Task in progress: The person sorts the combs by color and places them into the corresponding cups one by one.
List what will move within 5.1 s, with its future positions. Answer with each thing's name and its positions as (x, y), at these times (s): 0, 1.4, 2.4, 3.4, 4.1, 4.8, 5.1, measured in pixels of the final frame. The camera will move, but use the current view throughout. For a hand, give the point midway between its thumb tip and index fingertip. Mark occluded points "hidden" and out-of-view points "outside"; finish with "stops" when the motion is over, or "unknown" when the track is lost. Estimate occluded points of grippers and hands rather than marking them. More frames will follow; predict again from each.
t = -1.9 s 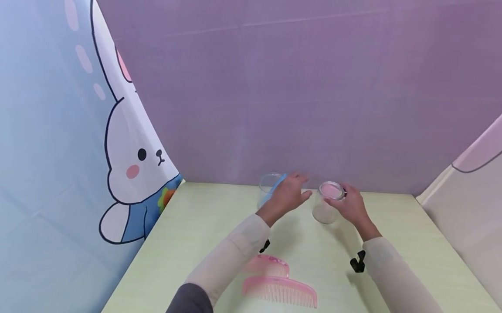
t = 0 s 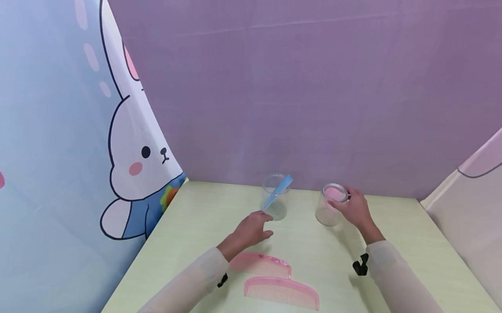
pink comb with flower print: (264, 263) (264, 263) (261, 264) (260, 263) (261, 258) (264, 246) (267, 242)
left hand: (271, 227) (246, 256) (238, 266) (233, 267) (235, 262) (241, 251) (244, 248)

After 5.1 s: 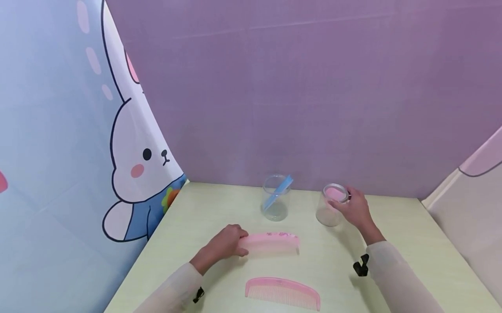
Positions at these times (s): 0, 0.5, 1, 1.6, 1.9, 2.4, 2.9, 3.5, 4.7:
pink comb with flower print: (268, 241) (273, 237) (279, 232) (286, 225) (289, 221) (293, 215) (298, 208) (305, 204) (310, 196)
left hand: (246, 248) (251, 245) (258, 242) (264, 236) (267, 233) (272, 228) (276, 224) (284, 221) (289, 206)

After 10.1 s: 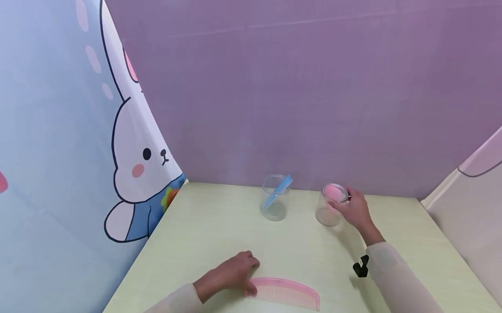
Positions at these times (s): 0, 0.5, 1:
left hand: (255, 282) (251, 292) (251, 291)

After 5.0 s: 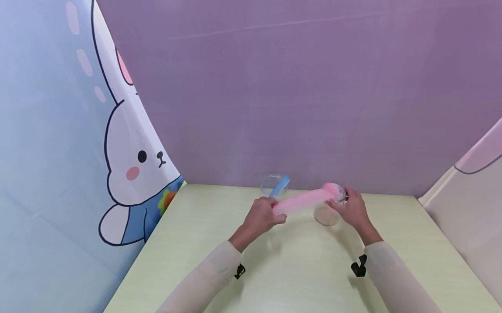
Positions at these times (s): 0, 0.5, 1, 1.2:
plain pink comb: (302, 201) (304, 200) (308, 195) (310, 193)
left hand: (281, 214) (282, 210) (288, 201) (292, 195)

